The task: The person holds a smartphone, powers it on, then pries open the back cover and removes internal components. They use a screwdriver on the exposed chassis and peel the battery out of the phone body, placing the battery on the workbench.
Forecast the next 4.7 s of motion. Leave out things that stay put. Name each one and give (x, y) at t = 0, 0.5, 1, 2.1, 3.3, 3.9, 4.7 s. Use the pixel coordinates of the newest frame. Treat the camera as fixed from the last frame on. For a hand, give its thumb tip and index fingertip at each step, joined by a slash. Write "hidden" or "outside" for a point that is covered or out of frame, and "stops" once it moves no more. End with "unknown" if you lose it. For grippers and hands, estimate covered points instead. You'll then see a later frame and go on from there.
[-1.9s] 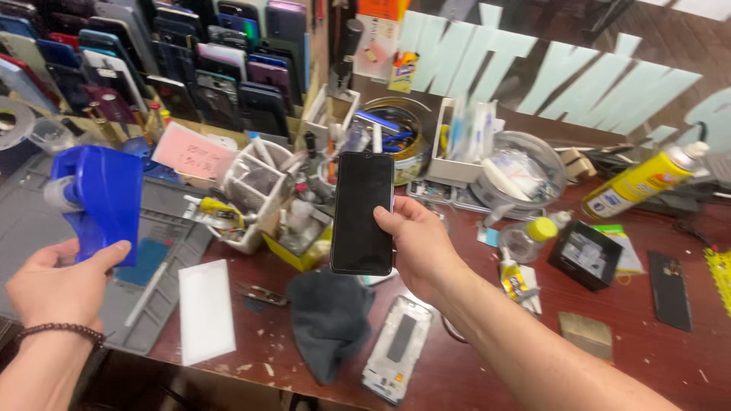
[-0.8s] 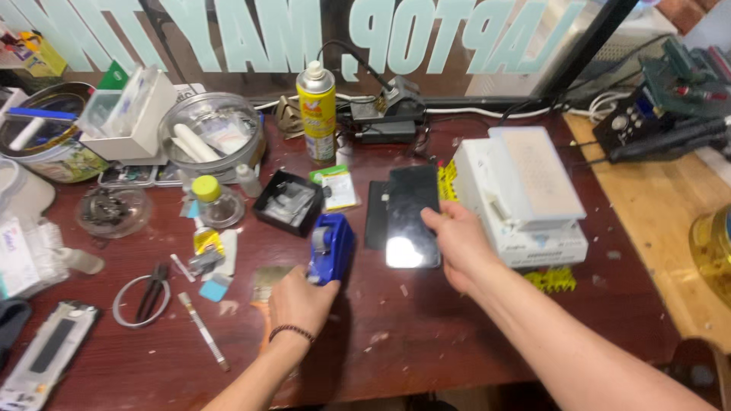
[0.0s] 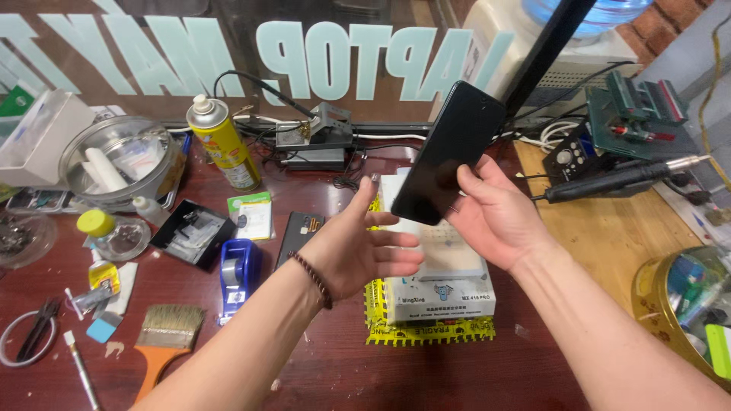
black smartphone: (449, 153) (446, 207) (438, 202) (464, 199) (433, 207) (447, 179) (448, 218)
strip of clear tape: hidden hidden hidden (275, 322) hidden hidden (446, 196)
left hand: (364, 193)/(392, 227) (428, 173)/(430, 167) (221, 265)/(214, 273) (262, 302)/(263, 297) (427, 205)/(420, 208) (441, 194)/(438, 180) (433, 221)/(430, 177)
right hand: (462, 169)/(451, 148) (471, 192)/(464, 172) (436, 177)/(436, 170) (275, 330)/(277, 335) (466, 188)/(462, 192) (493, 172)/(484, 176) (456, 188)/(450, 195)

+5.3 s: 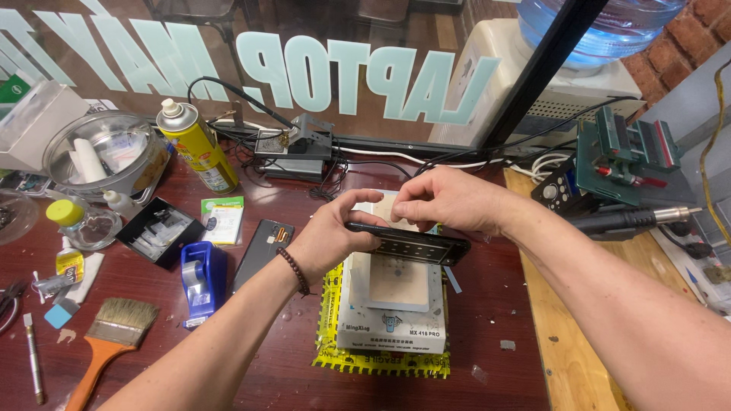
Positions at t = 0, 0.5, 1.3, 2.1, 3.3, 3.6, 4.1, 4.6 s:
black smartphone: (408, 243) (408, 242) (403, 241) (398, 243) (417, 194) (415, 197) (403, 245) (393, 251)
left hand: (377, 243)/(382, 198) (376, 242)/(384, 200) (375, 221)/(385, 218) (388, 216)/(383, 218) (402, 197)/(417, 175) (406, 211)/(410, 181) (388, 236)/(397, 215) (376, 238)/(385, 223)
right hand: (397, 214)/(398, 222) (407, 222)/(418, 232) (407, 221)/(403, 215) (401, 222)/(406, 203) (439, 197)/(426, 185) (435, 202)/(428, 195) (440, 219)/(435, 205) (430, 220)/(428, 218)

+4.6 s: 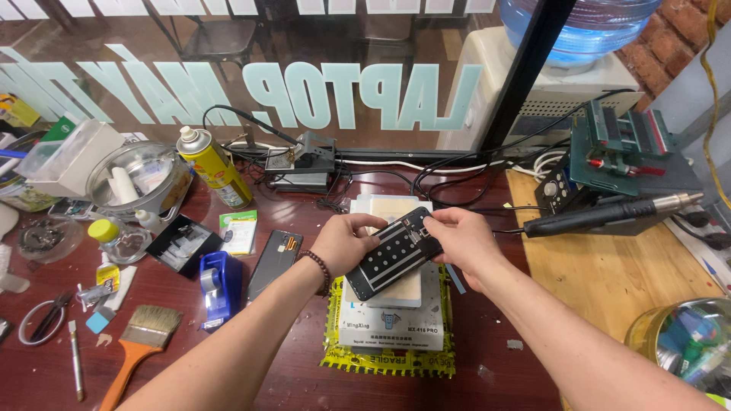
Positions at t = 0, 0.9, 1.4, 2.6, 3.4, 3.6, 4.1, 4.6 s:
black smartphone: (394, 252) (428, 254) (428, 254) (408, 249) (392, 240) (390, 234) (391, 221) (393, 222)
strip of clear tape: hidden hidden (256, 311) (370, 269) (414, 200) (425, 181) (395, 193) (397, 198)
left hand: (377, 242)/(386, 226) (253, 325)/(247, 317) (259, 320)/(252, 314) (379, 244)/(367, 232) (396, 250)/(402, 235) (393, 214)/(411, 219) (381, 193)/(399, 197) (386, 196)/(397, 188)
right hand: (428, 222)/(427, 220) (254, 302)/(263, 305) (263, 303)/(262, 309) (378, 267)/(376, 271) (442, 199)/(434, 195) (439, 183)/(432, 182) (406, 193)/(400, 193) (403, 201)/(399, 199)

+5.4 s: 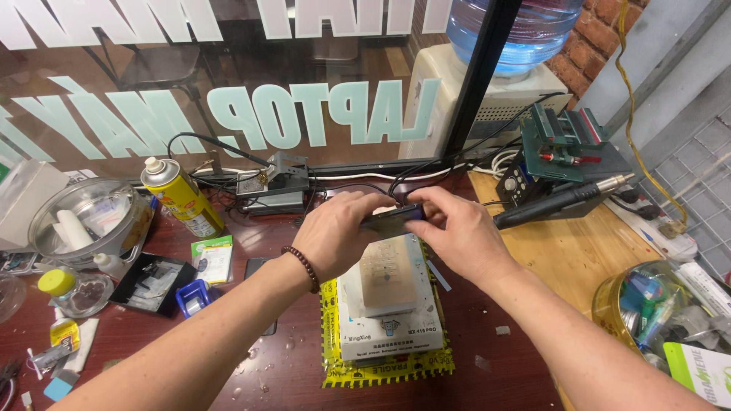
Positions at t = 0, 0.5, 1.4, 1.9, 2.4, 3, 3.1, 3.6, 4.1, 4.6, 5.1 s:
black smartphone: (386, 221) (369, 241) (376, 249) stops
thin metal ejector pin: hidden hidden hidden hidden hidden hidden hidden hidden (57, 350) (57, 360) (290, 251)
left hand: (377, 234)/(388, 198) (308, 194)/(324, 202) (334, 247)/(334, 250) (341, 305)/(335, 312) (346, 306)/(333, 269) (347, 286)/(341, 272) (338, 277)/(333, 276) (101, 342)/(107, 341) (77, 367)/(72, 363) (56, 358)/(49, 357) (286, 258)/(294, 254)
right hand: (409, 225)/(412, 200) (407, 255)/(408, 247) (433, 235)/(429, 244) (416, 287)/(427, 286) (415, 263)/(403, 243) (423, 291)/(417, 271) (435, 283)/(423, 266) (275, 242)/(268, 238) (226, 308)/(227, 300) (213, 297)/(213, 290) (294, 249)/(291, 254)

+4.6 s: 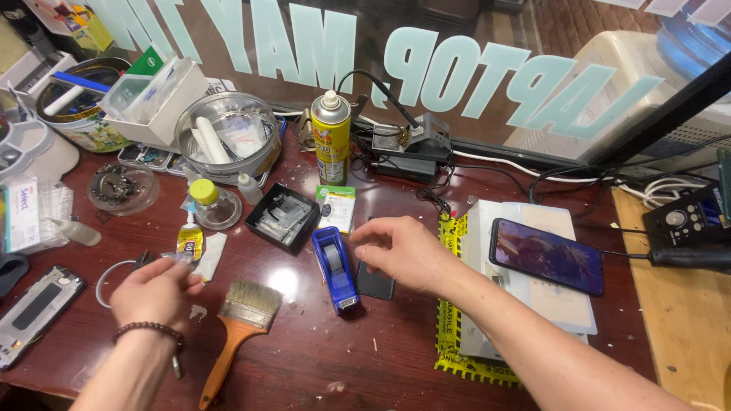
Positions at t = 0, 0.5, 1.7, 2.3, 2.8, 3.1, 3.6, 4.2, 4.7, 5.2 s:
black smartphone: (547, 256) (547, 256) (553, 267) (554, 270) (556, 269) (557, 268) (559, 269) (562, 270) (558, 268) (558, 263)
thin metal ejector pin: (183, 261) (465, 235) (602, 243) (594, 249) (595, 247) (593, 246) (595, 246) (590, 244) hidden hidden
left hand: (184, 261)/(176, 257) (460, 241)/(459, 236) (510, 257)/(490, 234) (507, 261)/(488, 238) (508, 259)/(489, 236) (508, 259)/(490, 236) (507, 259)/(489, 235) (509, 258)/(491, 235) (506, 256)/(489, 232) (506, 250)/(490, 224)
right hand: (359, 253)/(351, 244) (477, 235)/(466, 238) (606, 249)/(595, 239) (594, 255)/(584, 245) (600, 251)/(588, 240) (596, 250)/(584, 240) (599, 249)/(585, 238) (596, 251)/(584, 240) (602, 250)/(587, 244) (599, 250)/(580, 241)

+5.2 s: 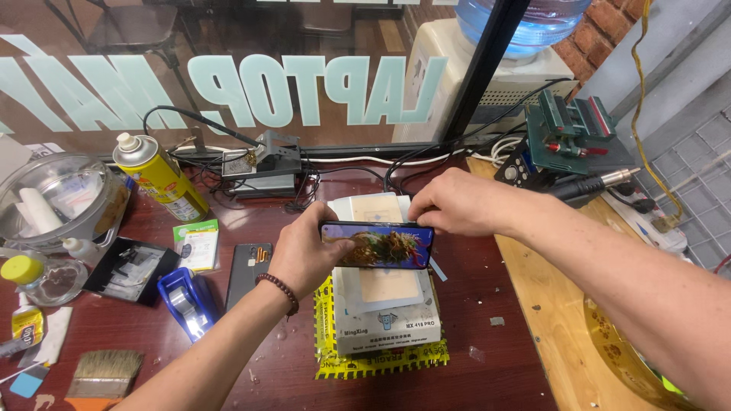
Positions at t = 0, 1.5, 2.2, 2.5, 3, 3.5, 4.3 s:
small SIM card tray: hidden (401, 209) (372, 201) (324, 214) (299, 221) (258, 232) hidden
thin metal ejector pin: hidden hidden (404, 213) (357, 227) (376, 213) (420, 250) (468, 290)
left hand: (351, 244)/(333, 223) (354, 247)/(334, 238) (286, 235)/(291, 243) (306, 214)/(316, 216) (291, 226)/(295, 224) (257, 232)/(255, 229) (318, 226)/(314, 246)
right hand: (419, 222)/(407, 218) (403, 202)/(409, 211) (378, 194)/(384, 204) (333, 208)/(338, 218) (357, 191)/(354, 197) (452, 206)/(453, 205) (426, 222)/(423, 229)

